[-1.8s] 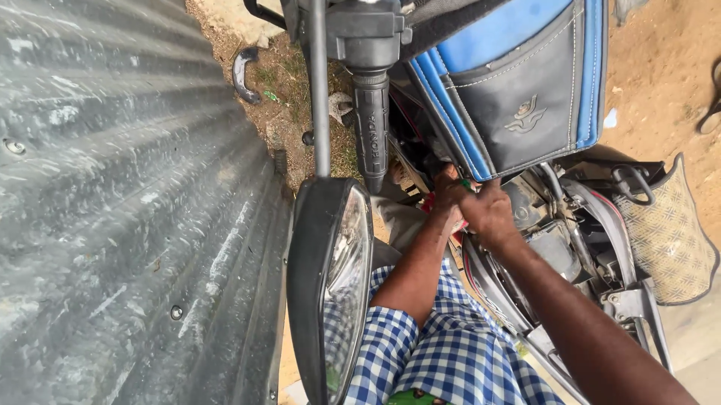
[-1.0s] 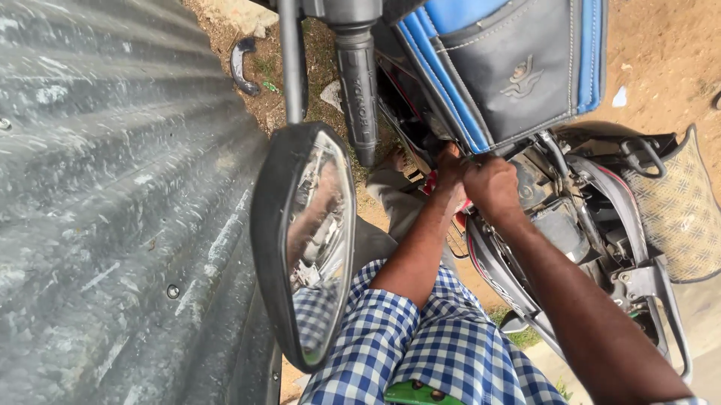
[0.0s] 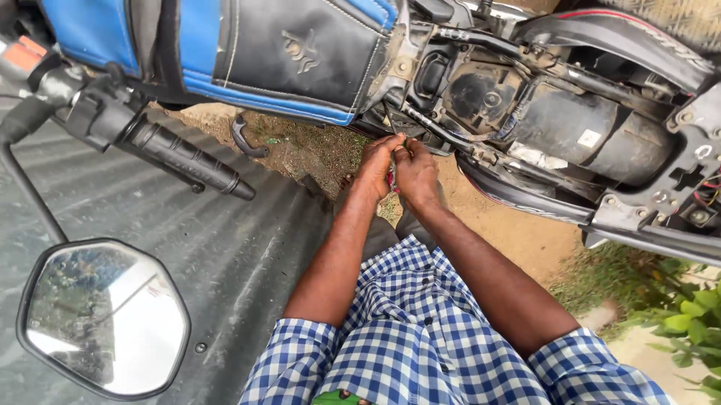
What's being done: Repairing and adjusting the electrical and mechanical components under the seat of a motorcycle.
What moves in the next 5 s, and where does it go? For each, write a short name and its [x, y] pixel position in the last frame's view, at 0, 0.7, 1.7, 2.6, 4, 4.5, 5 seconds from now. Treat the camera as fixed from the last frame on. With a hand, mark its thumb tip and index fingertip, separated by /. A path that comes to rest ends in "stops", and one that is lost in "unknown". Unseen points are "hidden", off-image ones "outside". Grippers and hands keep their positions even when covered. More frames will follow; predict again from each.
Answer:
green-handled screwdriver: [404, 147] [393, 141] [402, 143] hidden [452, 61] [443, 67] [453, 68]
red and white rag: [391, 178] hidden hidden [359, 144] [410, 152] [410, 150] [413, 162]
left hand: [403, 134]/[408, 140] [383, 131]/[388, 130] [394, 132]/[377, 121] [399, 142]/[375, 123] [401, 118]/[388, 105] [403, 123]/[384, 104] [406, 132]/[379, 112]
right hand: [400, 146]/[408, 141] [391, 141]/[396, 136] [400, 144]/[404, 141] [402, 157]/[408, 150] [440, 92]/[448, 89] [435, 99]/[441, 100] [442, 98]/[447, 106]

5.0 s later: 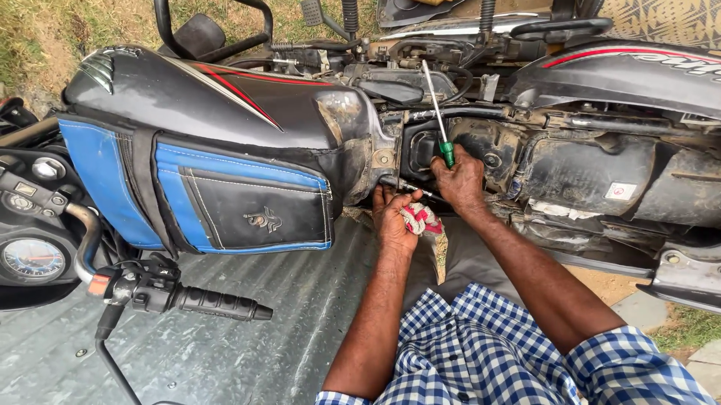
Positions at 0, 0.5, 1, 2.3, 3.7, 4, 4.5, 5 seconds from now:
green-handled screwdriver: [440, 126] [457, 122] [440, 125] [389, 220] hidden [364, 219] [348, 229] [365, 200]
red and white rag: [424, 224] [424, 222] [422, 218] [443, 199] [426, 208] [411, 220] [417, 215] [424, 202]
left hand: [407, 198]/[382, 178] [409, 198]/[383, 178] [409, 195]/[386, 170] [427, 184]/[410, 163] [430, 157]/[438, 153] [416, 169]/[419, 166] [409, 158]/[418, 145] [429, 145]/[431, 140]
right hand: [435, 160]/[443, 165] [436, 156]/[439, 158] [428, 157]/[437, 164] [402, 233]/[392, 220] [357, 251]/[345, 231] [369, 229]/[373, 210] [368, 234]/[351, 233] [377, 210]/[384, 196]

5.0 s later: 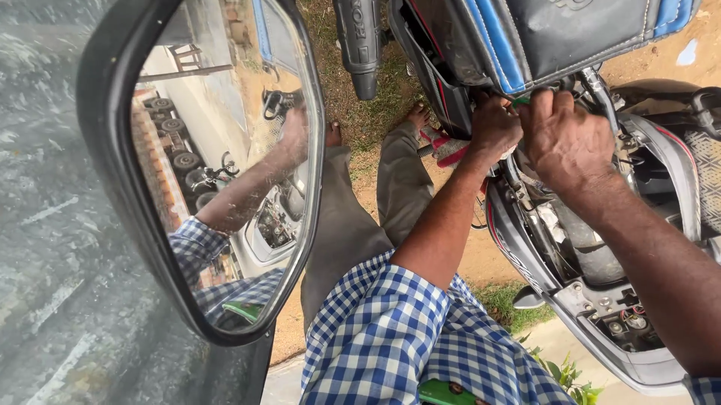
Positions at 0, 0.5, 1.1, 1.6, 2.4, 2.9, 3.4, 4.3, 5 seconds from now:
green-handled screwdriver: [519, 102] [513, 108] [511, 111] [500, 104] [664, 88] [657, 62] hidden hidden hidden
red and white rag: [446, 149] [449, 151] [451, 151] [451, 149] outside outside outside outside outside
left hand: [521, 112]/[511, 110] [519, 130]/[517, 117] [531, 126]/[524, 121] [529, 128]/[526, 127] outside outside outside outside outside
right hand: [527, 122]/[547, 117] [520, 132]/[525, 106] [513, 123]/[531, 103] [511, 122]/[514, 110] [668, 116]/[682, 101] [650, 98]/[662, 68] [647, 46]/[648, 30] [675, 18]/outside [676, 9]/outside

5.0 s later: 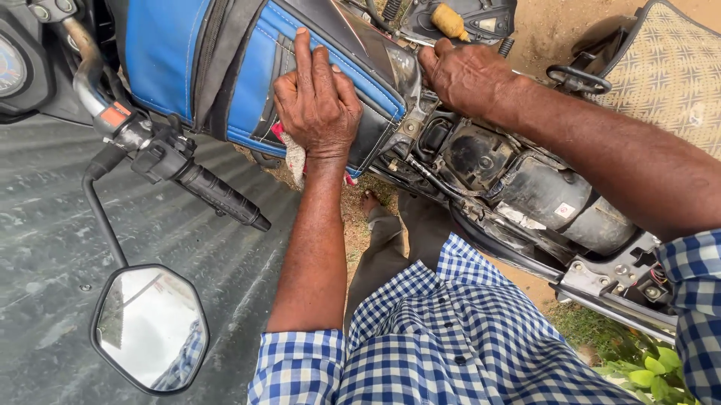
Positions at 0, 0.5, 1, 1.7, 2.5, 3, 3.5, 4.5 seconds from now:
red and white rag: [292, 154] [296, 150] [301, 150] [394, 180] stops
left hand: [328, 66]/[319, 47] [324, 68]/[320, 47] [323, 69]/[317, 46] [457, 166]/[456, 134] [441, 148]/[435, 147] [443, 147]/[438, 147] [441, 148]/[436, 147] [444, 151]/[437, 141]
right hand: [433, 76]/[433, 60] [433, 73]/[424, 59] [426, 72]/[423, 62] [440, 71]/[437, 55] [451, 79]/[442, 62] [442, 81]/[427, 61] [438, 80]/[425, 63] [452, 84]/[436, 65]

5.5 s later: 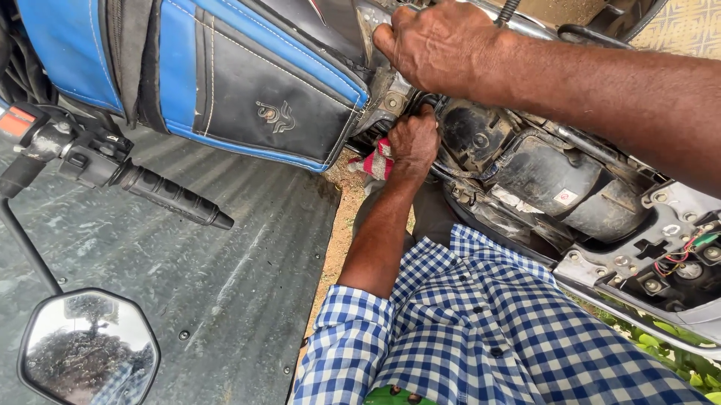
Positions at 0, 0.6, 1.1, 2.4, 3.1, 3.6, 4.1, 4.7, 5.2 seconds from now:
green-handled screwdriver: hidden hidden hidden [465, 180] [444, 184] [434, 190] stops
red and white rag: [376, 161] [377, 160] [377, 164] [376, 162] [387, 178] [395, 190] [396, 183] stops
left hand: [430, 127]/[423, 118] [431, 126]/[422, 113] [433, 125]/[423, 115] [416, 169]/[422, 151] [444, 186]/[441, 157] [442, 179]/[444, 159] [438, 176]/[443, 156] stops
right hand: [420, 54]/[402, 33] [424, 57]/[398, 39] [418, 51]/[443, 32] [475, 196]/[477, 180] [437, 203]/[450, 186] [430, 219]/[455, 201] [441, 229]/[445, 199] [433, 229]/[450, 206] [433, 222]/[463, 214]

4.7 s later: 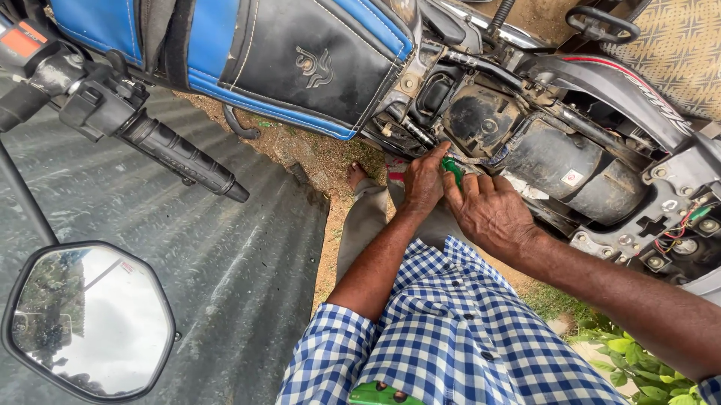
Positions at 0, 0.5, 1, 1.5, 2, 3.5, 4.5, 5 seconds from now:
green-handled screwdriver: [449, 166] [450, 168] [457, 166] [453, 171] [453, 169] [428, 164] [449, 169] [447, 162]
red and white rag: [395, 171] [395, 171] [397, 171] [386, 138] [391, 104] [396, 99] [392, 116] [377, 124]
left hand: [438, 163]/[445, 142] [437, 161]/[443, 141] [441, 162]/[448, 145] [430, 135]/[435, 124] [425, 123]/[422, 116] [418, 125]/[427, 112] [433, 156]/[457, 145] [428, 160]/[435, 153]
right hand: [450, 203]/[465, 179] [446, 199]/[475, 190] [464, 188]/[475, 169] [455, 186]/[460, 191] [449, 185]/[446, 181] [423, 177]/[414, 183] [458, 155]/[447, 166] [437, 181]/[445, 178]

